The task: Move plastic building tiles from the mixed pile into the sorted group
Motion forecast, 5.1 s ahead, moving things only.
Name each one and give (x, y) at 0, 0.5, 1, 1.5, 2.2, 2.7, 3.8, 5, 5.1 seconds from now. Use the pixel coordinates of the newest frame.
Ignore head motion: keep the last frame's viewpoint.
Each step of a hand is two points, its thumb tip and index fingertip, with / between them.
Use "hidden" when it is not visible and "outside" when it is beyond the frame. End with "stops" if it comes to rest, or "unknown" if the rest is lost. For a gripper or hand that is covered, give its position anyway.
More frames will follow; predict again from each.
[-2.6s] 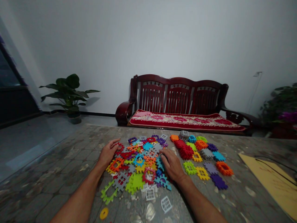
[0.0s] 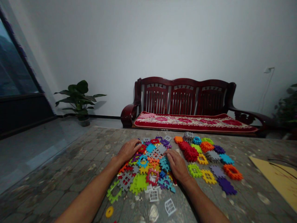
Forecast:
red frame tile: hidden hidden hidden hidden hidden hidden (132, 150) (132, 145) (131, 144)
left hand: (141, 145)/(142, 145) (137, 152)/(142, 148) (141, 145)/(144, 144) (146, 146)/(149, 141) (142, 140)/(144, 140) (143, 138)/(145, 135) (136, 139)/(139, 138) (134, 148)/(132, 147) (133, 147)/(132, 146)

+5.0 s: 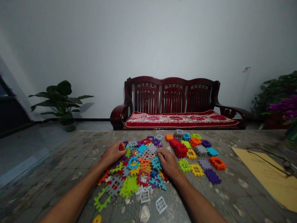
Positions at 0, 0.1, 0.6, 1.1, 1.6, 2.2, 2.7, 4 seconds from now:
light blue solid tile: (142, 148) (142, 148) (142, 148) (142, 148) (142, 148) (143, 148) (138, 143) (142, 141)
red frame tile: (122, 147) (121, 147) (115, 145) hidden hidden (112, 152) stops
left hand: (124, 150)/(123, 149) (124, 150)/(122, 148) (122, 145)/(120, 145) (129, 147)/(131, 142) (127, 148)/(131, 144) (141, 152)/(140, 148) (135, 145)/(135, 145) (140, 146)/(137, 144)

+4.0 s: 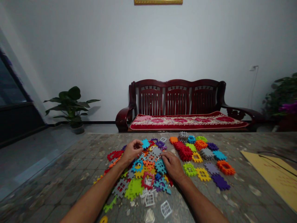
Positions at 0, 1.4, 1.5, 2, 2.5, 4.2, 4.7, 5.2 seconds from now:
light blue solid tile: (146, 144) (157, 154) (157, 154) (156, 158) (155, 156) (217, 154) stops
left hand: (144, 149)/(142, 146) (157, 150)/(153, 145) (158, 150)/(155, 145) (159, 153)/(156, 142) (156, 155)/(153, 143) (113, 153)/(112, 148) stops
right hand: (164, 156)/(160, 157) (160, 161)/(158, 148) (160, 160)/(159, 149) (163, 160)/(157, 152) (159, 161)/(156, 152) (226, 157)/(212, 145) (225, 158)/(212, 146) (207, 149)/(203, 142)

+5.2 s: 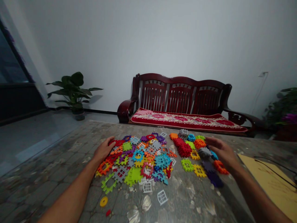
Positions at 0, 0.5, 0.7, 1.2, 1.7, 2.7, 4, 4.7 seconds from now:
blue four-pane window tile: (162, 160) (159, 161) (157, 162) (159, 152) (159, 158) stops
left hand: (115, 142)/(114, 138) (119, 143)/(119, 139) (125, 143)/(125, 140) (126, 140)/(127, 135) (122, 140)/(123, 135) (128, 143)/(130, 139) stops
right hand: (207, 148)/(203, 141) (158, 171)/(160, 153) (160, 167)/(156, 156) (165, 152)/(160, 151) (166, 153)/(163, 149) (151, 140)/(151, 144) (161, 135)/(162, 133) (161, 136)/(161, 134)

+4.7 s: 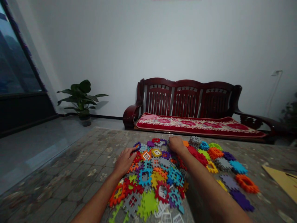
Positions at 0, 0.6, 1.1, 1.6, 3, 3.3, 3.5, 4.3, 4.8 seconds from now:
white window insert: (170, 138) (171, 143) (171, 147) (172, 151) (196, 134) (196, 135) (196, 136) (196, 137) (197, 138)

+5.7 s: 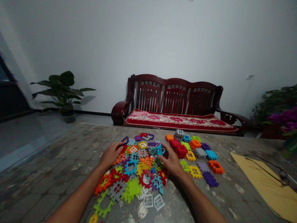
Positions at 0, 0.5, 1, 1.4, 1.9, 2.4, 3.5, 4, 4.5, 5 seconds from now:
blue four-pane window tile: (159, 151) (161, 152) (161, 155) (163, 157) (161, 158) (162, 157) (159, 158) stops
light blue arch frame tile: (131, 167) (131, 167) (131, 167) (131, 167) (131, 167) (131, 167) (131, 167) (132, 167) (132, 159) (131, 149)
left hand: (122, 146)/(124, 144) (122, 147)/(124, 144) (122, 147)/(125, 145) (122, 147)/(125, 145) (122, 148)/(124, 145) (124, 146)/(124, 144) (129, 161)/(127, 161) (130, 164)/(128, 164) (129, 153)/(125, 155) (129, 144)/(126, 147)
right hand: (160, 157)/(160, 143) (161, 159)/(161, 143) (163, 160)/(160, 147) (166, 164)/(160, 149) (161, 162)/(161, 145) (162, 160)/(161, 146) (159, 160)/(155, 155) (160, 160)/(155, 154) (160, 160)/(155, 155) (159, 158)/(155, 150)

